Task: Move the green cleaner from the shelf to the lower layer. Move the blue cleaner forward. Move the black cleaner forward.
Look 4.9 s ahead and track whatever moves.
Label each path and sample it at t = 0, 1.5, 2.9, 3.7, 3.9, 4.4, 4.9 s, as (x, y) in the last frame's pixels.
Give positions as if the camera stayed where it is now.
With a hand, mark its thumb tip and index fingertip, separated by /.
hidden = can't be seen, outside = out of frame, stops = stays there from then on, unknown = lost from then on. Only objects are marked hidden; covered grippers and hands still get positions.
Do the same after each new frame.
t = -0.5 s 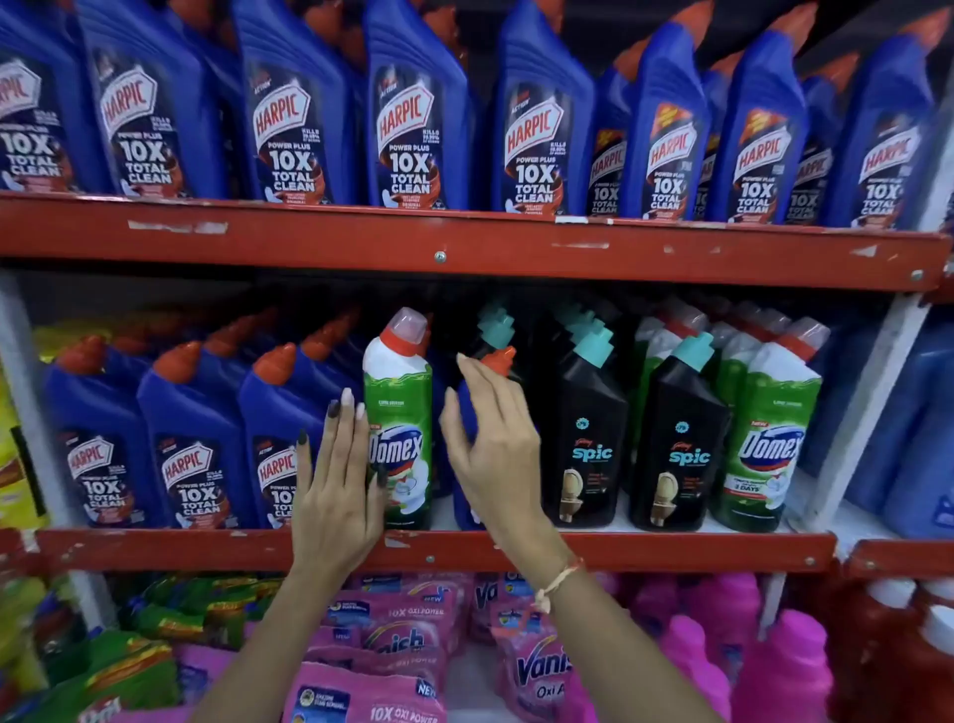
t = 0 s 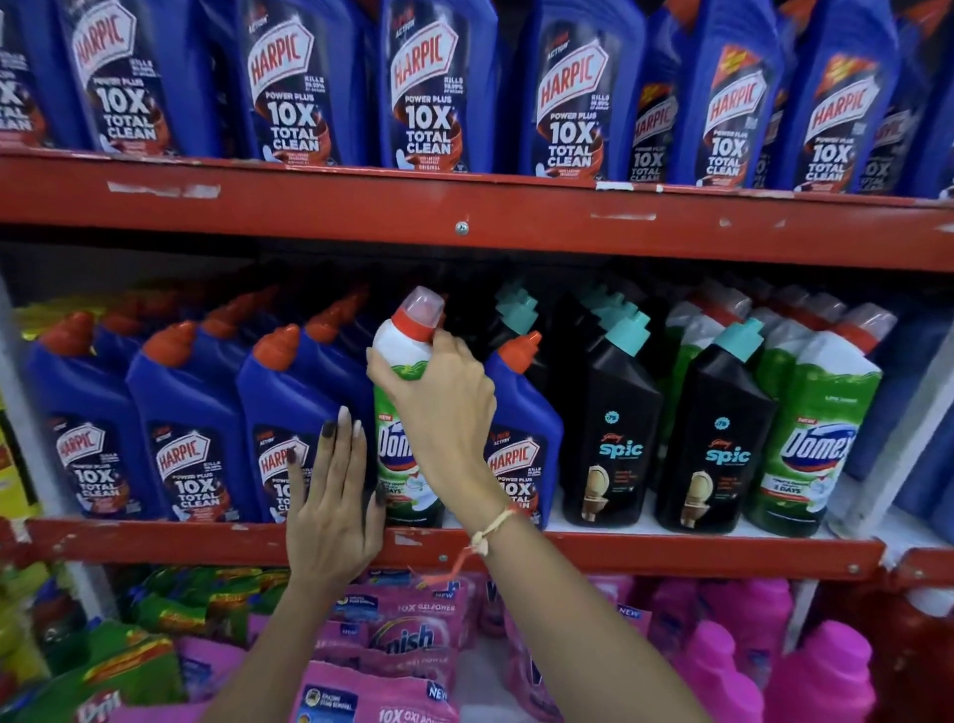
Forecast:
green Domex cleaner bottle: (408, 414) (506, 700) (517, 689) stops
blue Harpic cleaner bottle: (516, 440) (516, 440) (497, 435) (411, 435) (421, 431) stops
black Spic cleaner bottle: (714, 434) (714, 434) (714, 434) (714, 434) (714, 434) (713, 433) (705, 416)
right hand: (371, 343)/(429, 340) (476, 660)/(508, 633) (467, 394)/(510, 365) (371, 387)/(424, 354) (430, 369)/(460, 350) (686, 375)/(760, 352) (671, 360)/(738, 344)

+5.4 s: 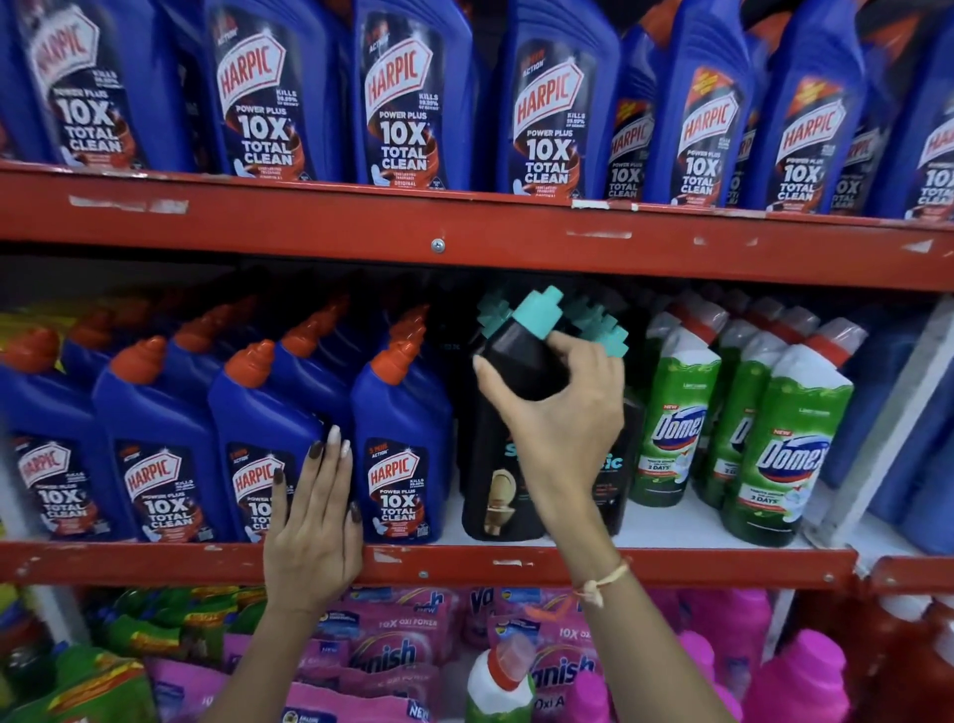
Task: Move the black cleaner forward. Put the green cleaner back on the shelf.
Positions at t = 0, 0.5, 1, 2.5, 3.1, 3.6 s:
green Domex cleaner bottle: (499, 698) (499, 698) (499, 698) (658, 519) (706, 435) (702, 434)
black Spic cleaner bottle: (514, 422) (491, 439) stops
left hand: (348, 497)/(336, 439) (349, 496)/(338, 439) (356, 495)/(338, 437) (439, 496)/(415, 438) (443, 494)/(417, 436) (447, 502)/(425, 440)
right hand: (481, 358)/(544, 345) (453, 387)/(509, 368) (460, 417)/(516, 370) (628, 472)/(691, 422) (681, 385)/(737, 356) (681, 391)/(745, 359)

